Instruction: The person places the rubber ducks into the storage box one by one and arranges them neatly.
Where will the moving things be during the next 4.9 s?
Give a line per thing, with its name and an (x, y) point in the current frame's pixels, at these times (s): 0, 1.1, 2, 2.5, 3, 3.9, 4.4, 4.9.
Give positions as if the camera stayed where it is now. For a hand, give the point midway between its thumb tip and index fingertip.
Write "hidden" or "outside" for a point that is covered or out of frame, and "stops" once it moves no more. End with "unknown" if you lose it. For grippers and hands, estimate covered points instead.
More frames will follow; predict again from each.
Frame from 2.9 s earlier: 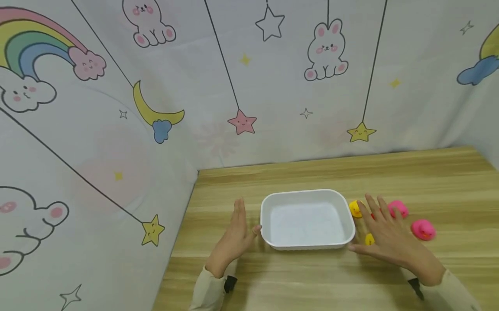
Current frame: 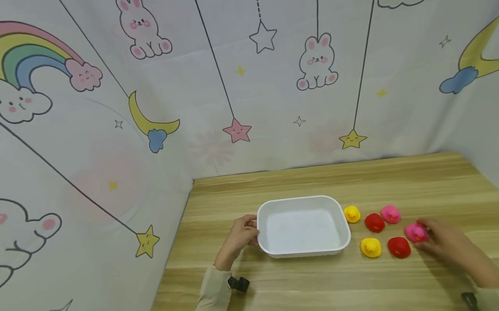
pink rubber duck: (416, 232) (416, 227) (401, 213) (391, 210) (381, 206) (368, 200) (359, 198) (348, 197)
right hand: (409, 232) (408, 226) (393, 213) (383, 211) (373, 207) (360, 201) (352, 198) (341, 198)

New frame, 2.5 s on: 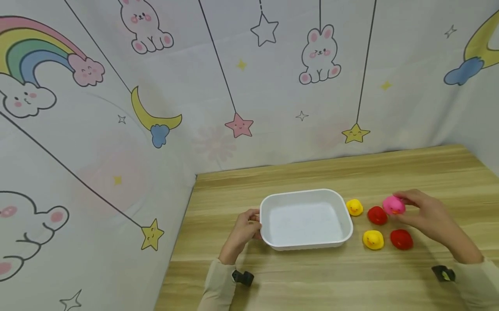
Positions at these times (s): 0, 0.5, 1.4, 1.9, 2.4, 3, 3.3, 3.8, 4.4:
pink rubber duck: (394, 205) (384, 200) (370, 195) (361, 192) (351, 192) (333, 197) (325, 198) (310, 199) (300, 204)
right hand: (385, 206) (376, 202) (363, 196) (354, 193) (343, 193) (327, 198) (319, 199) (303, 200) (294, 205)

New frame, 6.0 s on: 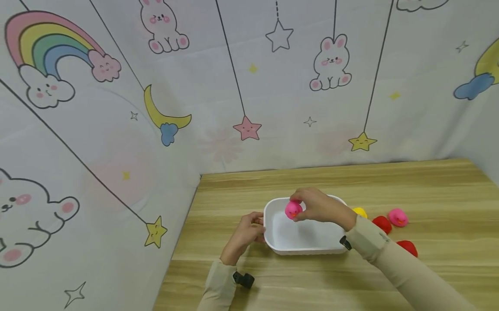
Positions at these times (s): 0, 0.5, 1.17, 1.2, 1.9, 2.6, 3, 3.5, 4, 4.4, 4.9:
pink rubber duck: (293, 210) (286, 207) (281, 206) (281, 206) (281, 212) (278, 218) (279, 219) stops
right hand: (286, 211) (279, 208) (274, 207) (274, 207) (275, 214) (274, 217) (274, 218) (275, 219) (277, 219) (277, 215) (283, 210)

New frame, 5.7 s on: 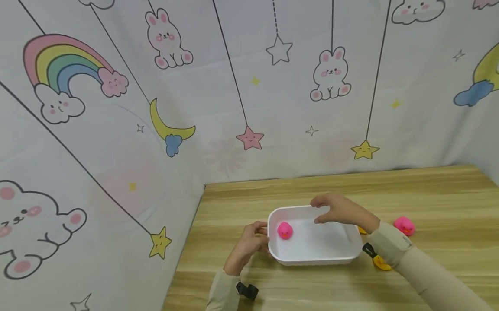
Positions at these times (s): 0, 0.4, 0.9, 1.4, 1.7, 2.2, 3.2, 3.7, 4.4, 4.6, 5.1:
pink rubber duck: (405, 225) (405, 225) (405, 225) (405, 225) (405, 225) (405, 225) (404, 224) (405, 225) (401, 216) (400, 214) (394, 206)
right hand: (307, 212) (319, 211) (330, 209) (341, 207) (353, 207) (371, 211) (393, 222) (393, 225) (390, 216) (389, 213) (383, 206)

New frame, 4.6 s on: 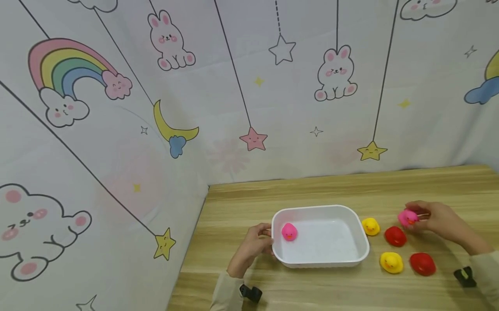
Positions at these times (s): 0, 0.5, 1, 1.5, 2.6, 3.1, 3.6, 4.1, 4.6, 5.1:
pink rubber duck: (408, 218) (401, 209) (392, 207) (387, 205) (357, 203) (343, 205) (332, 213) (323, 214) (318, 215) (312, 218)
right hand: (397, 216) (390, 208) (382, 205) (376, 204) (347, 201) (334, 203) (324, 211) (314, 214) (309, 216) (303, 219)

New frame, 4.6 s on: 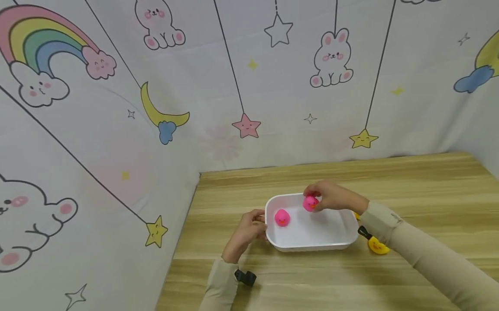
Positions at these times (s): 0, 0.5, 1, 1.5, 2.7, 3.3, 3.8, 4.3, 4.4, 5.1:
pink rubber duck: (311, 203) (305, 206) (304, 212) (304, 214) (306, 218) stops
right hand: (302, 203) (296, 206) (298, 213) (301, 213) (300, 214) (306, 207) (317, 200) (331, 197) (334, 197) (357, 203)

